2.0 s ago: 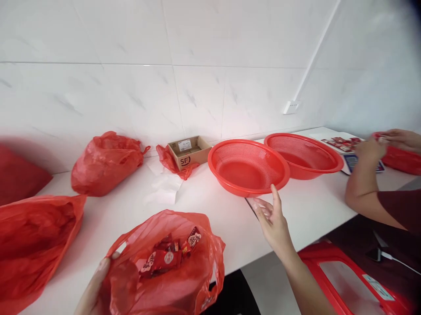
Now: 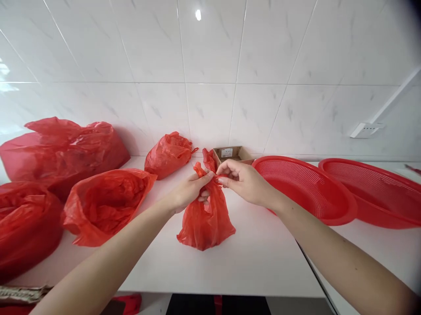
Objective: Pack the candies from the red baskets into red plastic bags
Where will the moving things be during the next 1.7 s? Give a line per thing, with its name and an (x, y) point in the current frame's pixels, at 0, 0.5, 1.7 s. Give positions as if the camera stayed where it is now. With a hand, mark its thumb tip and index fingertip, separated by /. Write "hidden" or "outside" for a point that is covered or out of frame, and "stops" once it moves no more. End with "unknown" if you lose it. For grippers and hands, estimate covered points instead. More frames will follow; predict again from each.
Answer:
red plastic bag: (205, 219) (217, 214) (221, 233)
left hand: (216, 171)/(212, 186) (206, 199)/(215, 197) (221, 200)/(212, 216)
right hand: (222, 181)/(220, 178) (218, 182)/(210, 179) (208, 191)/(206, 192)

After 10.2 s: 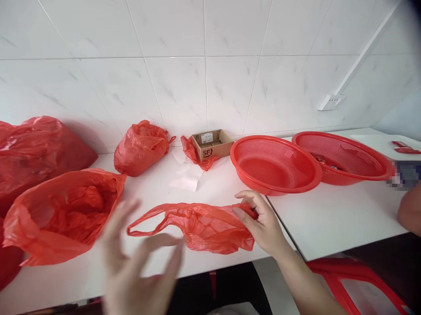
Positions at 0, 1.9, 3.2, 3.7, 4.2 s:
red plastic bag: (207, 227) (236, 226) hidden hidden (204, 231)
red plastic basket: (342, 157) (353, 147) (254, 168) (258, 171) (258, 171)
handful of wrapped candies: hidden hidden (255, 186) (253, 189) (253, 165)
left hand: (163, 231)/(161, 231) (207, 194)/(203, 193) unknown
right hand: (238, 207)/(238, 199) (350, 163)/(361, 164) (284, 200)/(285, 192) (266, 192)/(245, 182) (253, 172)/(246, 167)

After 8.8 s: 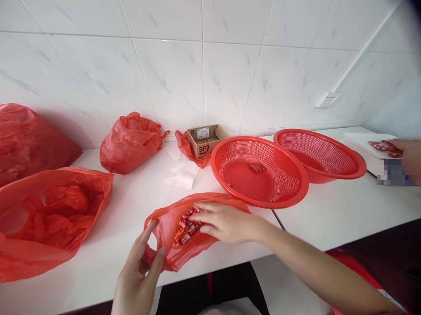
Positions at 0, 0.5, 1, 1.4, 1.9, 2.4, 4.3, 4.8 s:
red plastic bag: (187, 229) (198, 225) (195, 225) (192, 225) (187, 226) (195, 222) hidden (197, 211)
red plastic basket: (259, 171) (259, 171) (259, 171) (259, 171) (259, 171) (266, 168) (283, 167) (283, 167)
handful of wrapped candies: (191, 228) (191, 228) (191, 228) (191, 228) (191, 228) (191, 228) hidden (201, 212)
red wrapped candies: (257, 167) (257, 167) (256, 168) (208, 208) (197, 217) (197, 217) hidden hidden
right hand: (202, 226)/(189, 218) (234, 188)/(232, 189) (254, 174)/(254, 171) (213, 210)/(204, 203) (215, 209)/(201, 203) (267, 197)/(263, 193) unknown

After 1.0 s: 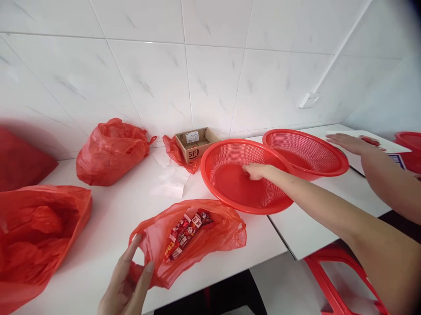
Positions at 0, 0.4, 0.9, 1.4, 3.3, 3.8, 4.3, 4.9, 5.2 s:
red plastic bag: (185, 241) (182, 241) (176, 244) (185, 239) hidden (188, 223) (184, 225) (169, 245) (163, 264)
red plastic basket: (248, 176) (248, 176) (248, 176) (257, 172) (271, 174) stops
handful of wrapped candies: (188, 233) (188, 233) (188, 233) (188, 233) hidden (192, 222) (186, 228) (189, 235) (191, 240)
red wrapped candies: (247, 171) (197, 224) (187, 233) (187, 233) hidden hidden hidden hidden hidden
right hand: (246, 178)/(245, 175) (203, 225)/(193, 218) (205, 222)/(190, 216) (260, 203)/(256, 198) unknown

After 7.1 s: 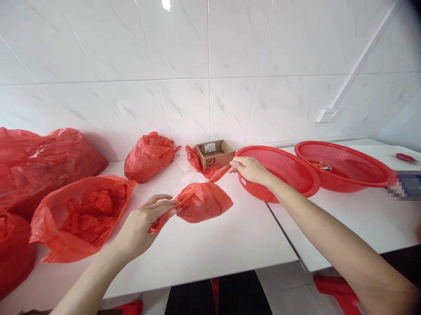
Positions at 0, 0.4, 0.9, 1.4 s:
red plastic bag: (203, 202) (201, 218) (209, 229) (202, 215)
left hand: (174, 213)/(185, 210) (183, 187)/(196, 189) (203, 197)/(203, 211) (203, 206)/(205, 206)
right hand: (228, 166)/(233, 174) (208, 165)/(208, 176) (205, 187)/(201, 184) (211, 204)/(206, 200)

